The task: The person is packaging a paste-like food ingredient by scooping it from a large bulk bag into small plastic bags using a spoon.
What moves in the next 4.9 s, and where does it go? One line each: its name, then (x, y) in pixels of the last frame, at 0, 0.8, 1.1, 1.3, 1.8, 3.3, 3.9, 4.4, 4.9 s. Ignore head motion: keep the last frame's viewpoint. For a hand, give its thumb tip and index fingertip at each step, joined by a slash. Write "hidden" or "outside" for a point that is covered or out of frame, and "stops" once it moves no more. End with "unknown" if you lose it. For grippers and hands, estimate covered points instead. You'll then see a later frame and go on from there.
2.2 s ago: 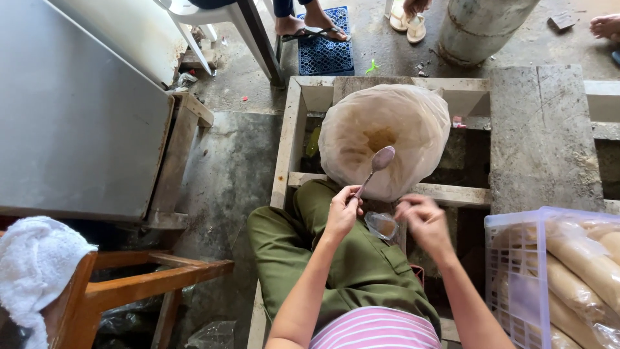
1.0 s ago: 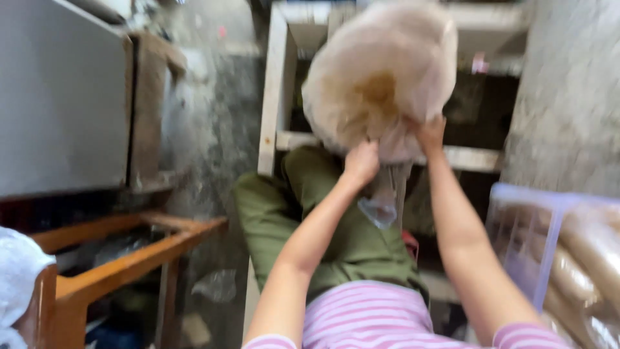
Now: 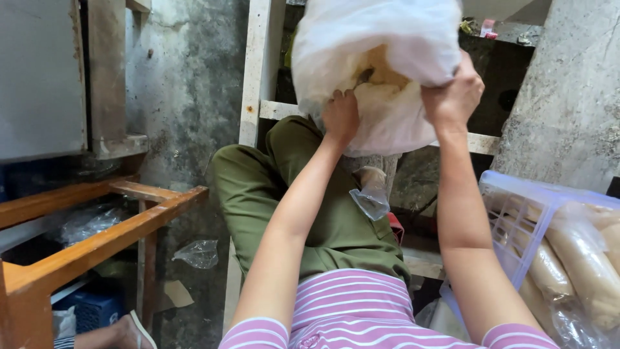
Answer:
metal spoon: (355, 85) (354, 86) (356, 92) (357, 98) (362, 99) hidden (380, 127) (368, 79) (356, 103)
large white bulk bag of tan ingredient: (378, 68) (392, 58) (399, 51) (399, 51) (399, 51) (399, 51) (399, 51) (399, 51) (392, 41)
small clear plastic bag: (371, 194) (371, 194) (371, 194) (365, 200) (386, 198) hidden (361, 173) (352, 182) (352, 182)
left hand: (347, 107)/(348, 98) (348, 94)/(355, 85) (339, 107)/(351, 97) (337, 114)/(348, 99) (340, 115)/(352, 101) (410, 152)/(406, 152) (354, 119)/(356, 122) (357, 94)/(359, 96) (358, 118)/(363, 110)
right hand: (429, 75)/(449, 52) (433, 69)/(518, 34) (369, 209)/(366, 203) (366, 211)/(366, 208) (404, 215)/(389, 201) (388, 173)/(385, 155) (371, 202)/(370, 178) (418, 145)/(431, 133) (400, 65)/(429, 79)

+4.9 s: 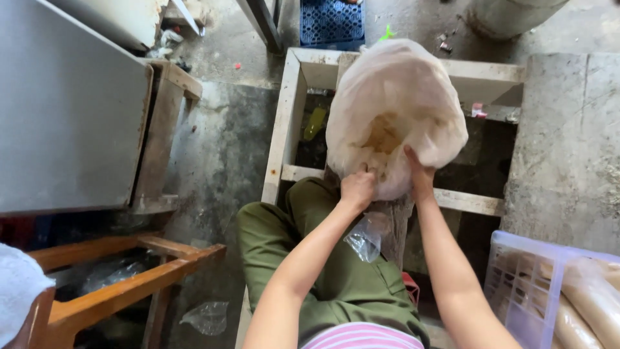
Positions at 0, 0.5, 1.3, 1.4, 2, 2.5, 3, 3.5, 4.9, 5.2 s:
metal spoon: (366, 167) (353, 152) (363, 158) (361, 154) (362, 169) (346, 191) (348, 224) (387, 232) (352, 159) (355, 161)
large white bulk bag of tan ingredient: (394, 120) (375, 128) (386, 131) (388, 123) (387, 163) (387, 163) (387, 163) (387, 163) (369, 135) (342, 141)
small clear plastic bag: (367, 236) (367, 236) (367, 236) (367, 236) (367, 236) (359, 232) (380, 221) (392, 224) (364, 242) (364, 242)
left hand: (368, 179)/(373, 173) (350, 173)/(345, 161) (353, 166)/(360, 158) (350, 166)/(355, 157) (339, 183)/(353, 172) (322, 203)/(339, 194) (319, 228)/(336, 222) (381, 241)/(374, 238) (346, 177)/(350, 166) (352, 173)/(355, 161)
right hand: (401, 137)/(427, 149) (403, 146)/(420, 136) (414, 145)/(439, 137) (415, 146)/(437, 139) (439, 204)/(450, 192) (361, 246)/(362, 243) (384, 226)/(383, 208) (393, 239)/(393, 217) (410, 152)/(425, 139) (394, 154)/(403, 132)

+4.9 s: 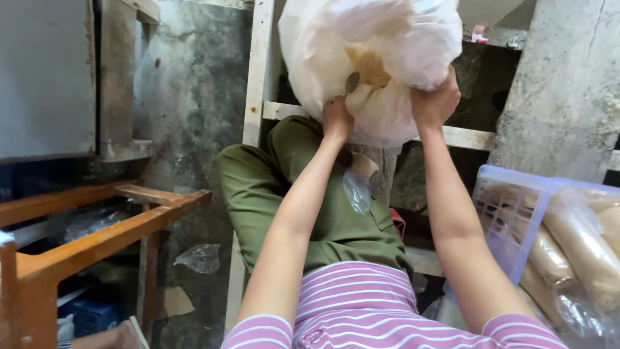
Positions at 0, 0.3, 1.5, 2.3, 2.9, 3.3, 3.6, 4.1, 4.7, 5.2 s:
metal spoon: (347, 94) (349, 97) (360, 99) (359, 121) (346, 183) (363, 170) (375, 161) (353, 121) (324, 101) (333, 93)
large white bulk bag of tan ingredient: (370, 60) (340, 66) (386, 86) (386, 86) (386, 86) (386, 86) (386, 86) (383, 80) (329, 69) (347, 67)
small clear plastic bag: (359, 182) (359, 182) (359, 182) (369, 179) (372, 171) (371, 183) (370, 191) (353, 183) stops
left hand: (340, 115)/(344, 102) (346, 111)/(349, 97) (337, 111)/(351, 100) (326, 134)/(346, 123) (310, 187)/(332, 183) (373, 185)/(370, 175) (361, 177)/(357, 177) (350, 138)/(349, 141) (321, 125)/(320, 114) (321, 104)/(326, 99)
right hand: (416, 81)/(435, 66) (401, 83)/(414, 53) (355, 231)/(354, 226) (379, 184)/(384, 184) (385, 181)/(391, 162) (373, 187)/(382, 166) (363, 211)/(367, 193) (387, 111)/(395, 128) (379, 97)/(417, 76) (411, 78)/(434, 63)

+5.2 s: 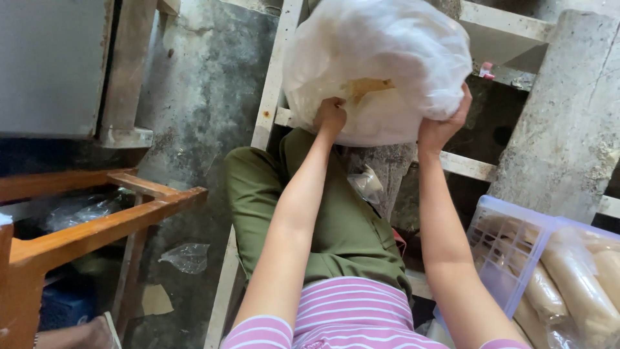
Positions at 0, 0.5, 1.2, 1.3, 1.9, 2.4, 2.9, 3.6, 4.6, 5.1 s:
metal spoon: (350, 98) (391, 99) (384, 110) (387, 113) (390, 126) (396, 129) (402, 123) (404, 129) (376, 145) (376, 170)
large white bulk bag of tan ingredient: (376, 72) (401, 84) (409, 91) stops
small clear plastic bag: (366, 185) (366, 185) (363, 181) (365, 178) (392, 167) (394, 171) (392, 165) (387, 165) (392, 158) (391, 164)
left hand: (338, 107)/(342, 102) (365, 106)/(379, 99) (359, 118)/(373, 110) (362, 119)/(376, 111) (360, 133)/(377, 126) (366, 138)/(383, 131) (376, 136)/(393, 135) (394, 158)/(394, 144) (350, 161)/(364, 155) (355, 176)/(364, 171)
right hand: (434, 90)/(458, 79) (441, 125)/(485, 126) (371, 188)/(370, 191) (371, 186)/(372, 186) (416, 162)/(418, 160) (415, 170)/(412, 159) (402, 161)/(407, 165) (400, 175)/(396, 154) (408, 166)/(408, 144) (407, 169)/(407, 144)

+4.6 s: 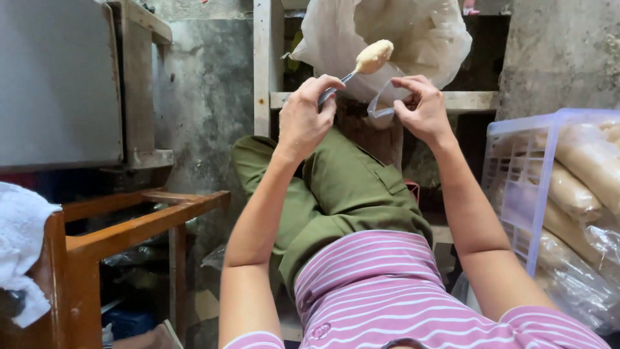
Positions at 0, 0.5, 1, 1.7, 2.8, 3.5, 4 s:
metal spoon: (352, 75) (364, 108) (360, 104) (349, 54) (338, 74) (350, 58) (363, 70)
large white bulk bag of tan ingredient: (385, 41) (385, 41) (385, 41) (385, 41) (360, 21) (378, 15) (355, 23)
small clear plastic bag: (385, 103) (386, 108) (380, 114) (367, 133) stops
left hand: (333, 98)/(344, 87) (346, 117)/(354, 112) (335, 114)/(340, 117) (323, 83)/(336, 63) (339, 95)/(344, 82) (341, 78)/(343, 75) (355, 85)/(365, 79)
right hand: (399, 102)/(393, 80) (398, 104)/(392, 80) (392, 118)/(388, 92) (413, 85)/(432, 97) (399, 46)/(416, 46) outside (404, 4)/outside

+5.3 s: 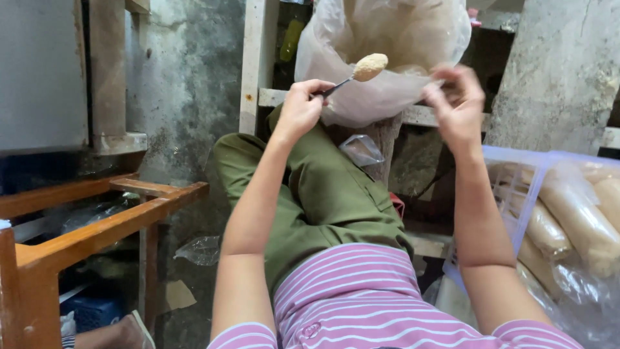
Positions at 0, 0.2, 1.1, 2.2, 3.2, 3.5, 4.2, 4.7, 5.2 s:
metal spoon: (346, 81) (336, 101) (358, 133) hidden (357, 80) (364, 71) (337, 76) (319, 112) (341, 157)
large white bulk bag of tan ingredient: (382, 50) (382, 50) (382, 50) (388, 49) (344, 47) (362, 45) (364, 56) (366, 79) (366, 79)
small clear plastic bag: (362, 151) (359, 152) (387, 135) (354, 163) (354, 163) (354, 163) (354, 163) (350, 162) (369, 153)
left hand: (322, 96)/(338, 86) (307, 114)/(325, 104) (329, 135)/(342, 133) (343, 64)/(344, 65) (355, 86)/(361, 82) (350, 91)/(362, 82) (309, 94)/(325, 85) (289, 125)/(304, 118) (306, 157)/(322, 156)
right hand: (426, 86)/(432, 75) (372, 147)/(375, 162) (399, 138)/(396, 111) (414, 83)/(375, 112) (415, 52)/outside (438, 40)/outside (410, 45)/(471, 6) (355, 168)/(354, 170) (381, 159)/(380, 136)

